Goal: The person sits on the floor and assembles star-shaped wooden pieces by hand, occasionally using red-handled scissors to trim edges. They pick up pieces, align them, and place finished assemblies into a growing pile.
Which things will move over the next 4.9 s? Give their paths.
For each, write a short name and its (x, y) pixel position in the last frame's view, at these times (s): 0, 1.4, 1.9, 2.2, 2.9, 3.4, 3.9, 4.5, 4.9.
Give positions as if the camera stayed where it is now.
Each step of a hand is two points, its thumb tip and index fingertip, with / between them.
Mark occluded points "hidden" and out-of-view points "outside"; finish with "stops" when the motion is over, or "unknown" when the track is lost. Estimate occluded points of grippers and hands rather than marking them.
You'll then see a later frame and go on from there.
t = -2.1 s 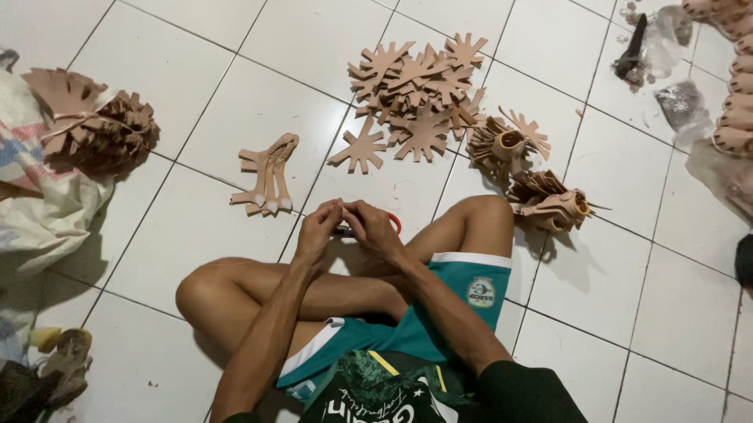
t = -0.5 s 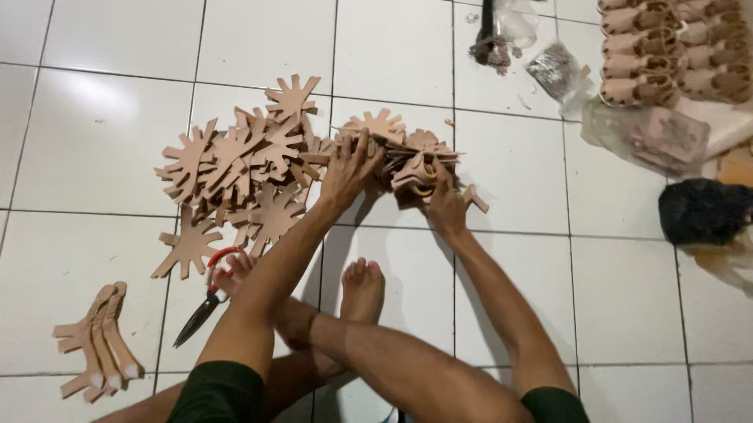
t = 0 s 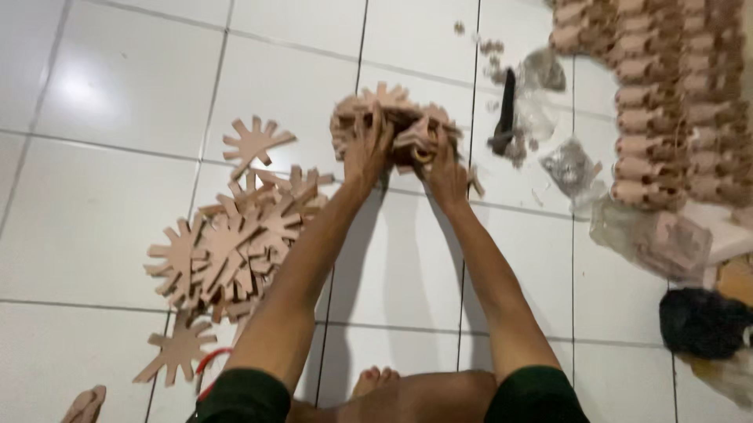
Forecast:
red-handled scissors: (207, 370) (207, 370) (207, 370) (207, 370) (90, 288) (61, 303) stops
tan star-shaped cutout: (238, 189) (238, 189) (238, 189) (238, 189) (238, 189) (238, 189) (238, 189) (267, 187) (308, 237)
tan branched strap with yellow lining: (474, 181) (474, 181) hidden hidden hidden hidden (401, 222) (391, 229) (385, 233)
tan branched strap with yellow lining: (86, 405) outside (89, 227) (70, 179) (70, 179) (29, 143) (102, 210) stops
bunch of tan branched straps: hidden outside (88, 246) (65, 222) stops
left hand: (388, 149)/(399, 106) (166, 373)/(103, 376) (172, 225)/(134, 211) (221, 324)/(176, 299) (139, 228)/(138, 235) (72, 173)/(59, 170) (229, 186)/(213, 171) (248, 184)/(242, 170) (290, 212)/(277, 197)
right hand: (413, 154)/(443, 113) (209, 288)/(209, 256) (268, 252)/(269, 252) (352, 272)/(354, 269) (476, 274)/(480, 277) (455, 238)/(455, 228) (333, 198)/(338, 180) (359, 198)/(356, 192) (317, 216)/(312, 210)

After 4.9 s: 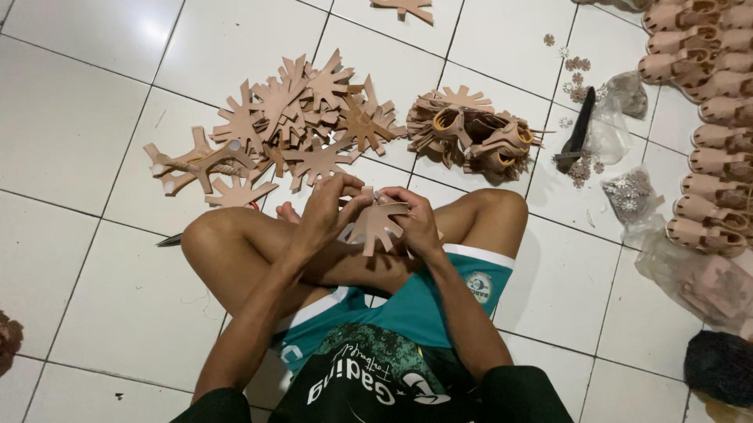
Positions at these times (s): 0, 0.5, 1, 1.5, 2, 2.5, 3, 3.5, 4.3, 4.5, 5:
tan star-shaped cutout: (376, 222) (359, 245) (362, 236) (364, 233) (369, 250) (366, 240) (365, 220) stops
tan branched strap with yellow lining: (441, 230) (437, 233) (439, 238) (441, 233) (432, 210) hidden hidden hidden hidden hidden hidden
left hand: (367, 198)/(358, 182) (357, 223)/(356, 216) (358, 216)/(361, 214) (362, 211)/(363, 212) (369, 227)/(370, 221) (366, 215)/(366, 209) (359, 195)/(366, 195) (359, 203)/(362, 199) (362, 199)/(355, 188) (359, 197)/(354, 189) (358, 197)/(357, 194)
right hand: (384, 203)/(380, 197) (371, 225)/(366, 226) (371, 213)/(367, 218) (368, 207)/(373, 209) (375, 227)/(378, 216) (374, 219)/(378, 213) (377, 199)/(376, 194) (368, 206)/(374, 206) (374, 195)/(376, 192) (371, 195)/(372, 192) (368, 194)/(367, 198)

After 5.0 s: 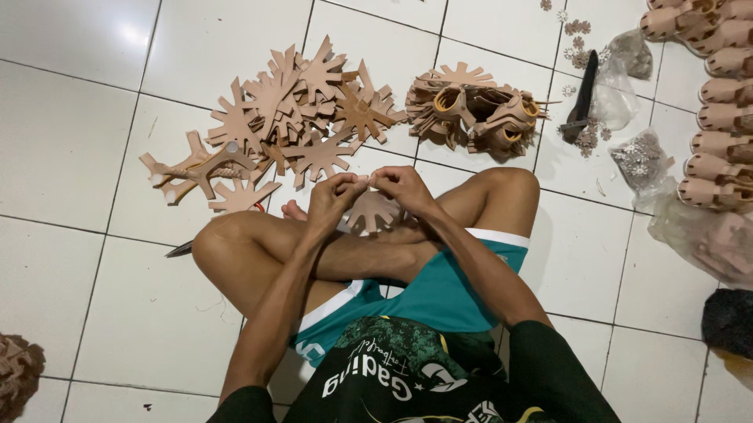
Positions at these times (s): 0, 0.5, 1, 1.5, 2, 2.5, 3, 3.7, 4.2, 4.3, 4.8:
tan star-shaped cutout: (373, 210) (370, 211) (372, 218) (373, 219) (366, 218) (361, 220) (361, 217) (365, 212) (366, 224) stops
right hand: (371, 181)/(370, 185) (376, 180)/(377, 182) (377, 196)/(377, 193) (381, 193)/(381, 188) (372, 191)/(372, 186) (366, 193)/(365, 191) (366, 193)/(368, 196) (365, 190)/(364, 171) (364, 202)/(361, 187) stops

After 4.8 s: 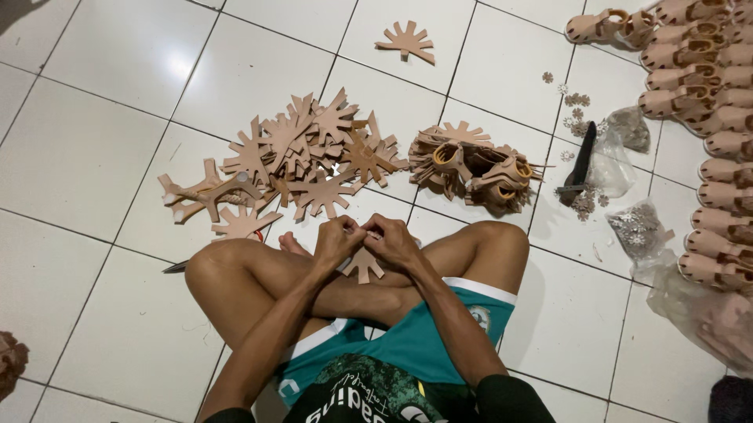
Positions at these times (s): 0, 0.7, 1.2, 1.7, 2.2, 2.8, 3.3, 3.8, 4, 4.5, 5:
tan star-shaped cutout: (362, 261) (365, 250) (378, 245) (378, 248) (371, 248) (366, 248) (365, 245) (371, 247) (377, 255) (400, 251) (382, 260)
tan branched strap with yellow lining: hidden hidden hidden hidden hidden hidden hidden (352, 215) (377, 219) (368, 207) (364, 216)
left hand: (362, 230)/(358, 232) (362, 221)/(361, 218) (365, 219)/(367, 215) (368, 219)/(368, 213) (363, 216)/(359, 213) (352, 206)/(351, 204) (357, 210)/(352, 200) (348, 206)/(353, 191) (377, 233)/(376, 218) (340, 201)/(358, 193) (367, 225)/(359, 197)
right hand: (364, 236)/(366, 228) (368, 227)/(369, 212) (389, 216)/(374, 212) (370, 223)/(371, 213) (366, 221)/(369, 215) (368, 226)/(369, 219) (373, 223)/(373, 212) (377, 224)/(374, 216) (391, 224)/(390, 218) (395, 215)/(393, 210) (382, 221)/(384, 217)

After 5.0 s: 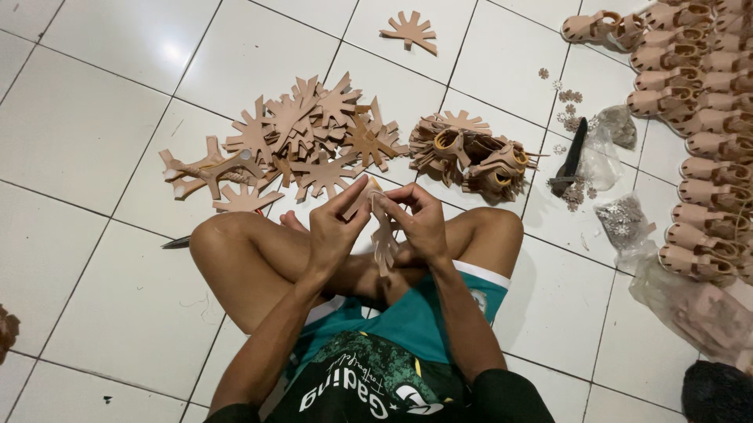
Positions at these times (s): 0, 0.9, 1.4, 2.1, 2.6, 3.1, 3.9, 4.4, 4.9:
tan star-shaped cutout: (384, 239) (388, 181) (437, 166) (467, 133) (370, 178) (336, 171) (375, 242) (391, 229) (378, 243)
tan branched strap with yellow lining: (367, 195) (378, 211) (429, 186) (460, 149) (405, 208) (361, 210) (353, 188) (335, 190) (376, 180)
left hand: (370, 204)/(363, 176) (374, 213)/(360, 194) (363, 205)/(364, 201) (366, 213)/(362, 208) (367, 205)/(371, 204) (351, 213)/(346, 208) (348, 228)/(349, 207) (384, 236)/(372, 216) (363, 218)/(360, 217)
right hand: (384, 201)/(386, 198) (390, 204)/(388, 189) (435, 178)/(438, 171) (463, 145)/(472, 138) (422, 200)/(426, 189) (457, 146)/(480, 132) (403, 214)/(402, 205) (408, 224)/(409, 216) (393, 227)/(396, 220)

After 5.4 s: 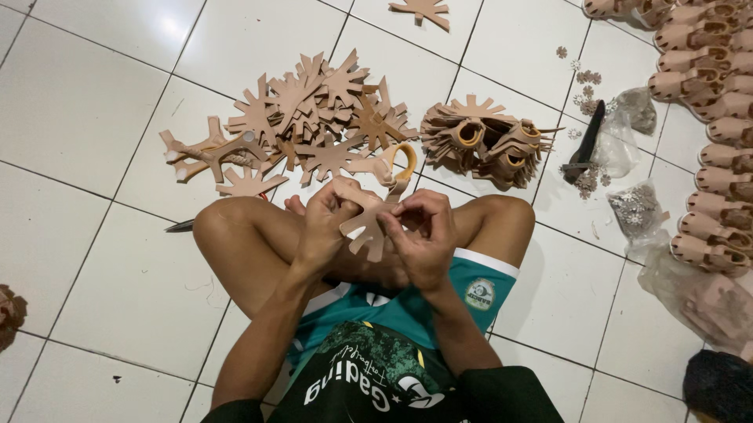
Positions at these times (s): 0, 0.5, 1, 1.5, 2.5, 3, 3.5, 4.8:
tan star-shaped cutout: (371, 223) (374, 223) (382, 210) (377, 206) (550, 228) (538, 239) stops
tan branched strap with yellow lining: (392, 165) (392, 164) (369, 156) (360, 170) (544, 209) stops
left hand: (358, 200)/(361, 200) (363, 210)/(367, 188) (372, 211)/(366, 200) (364, 200)/(369, 196) (190, 155)/(179, 143) (329, 182)/(328, 173) (378, 192)/(379, 191) (363, 207)/(370, 206)
right hand: (381, 218)/(405, 203) (383, 216)/(404, 194) (399, 205)/(396, 202) (373, 226)/(381, 191) (542, 224)/(553, 216) (344, 205)/(346, 179) (379, 198)/(380, 187) (369, 212)/(369, 205)

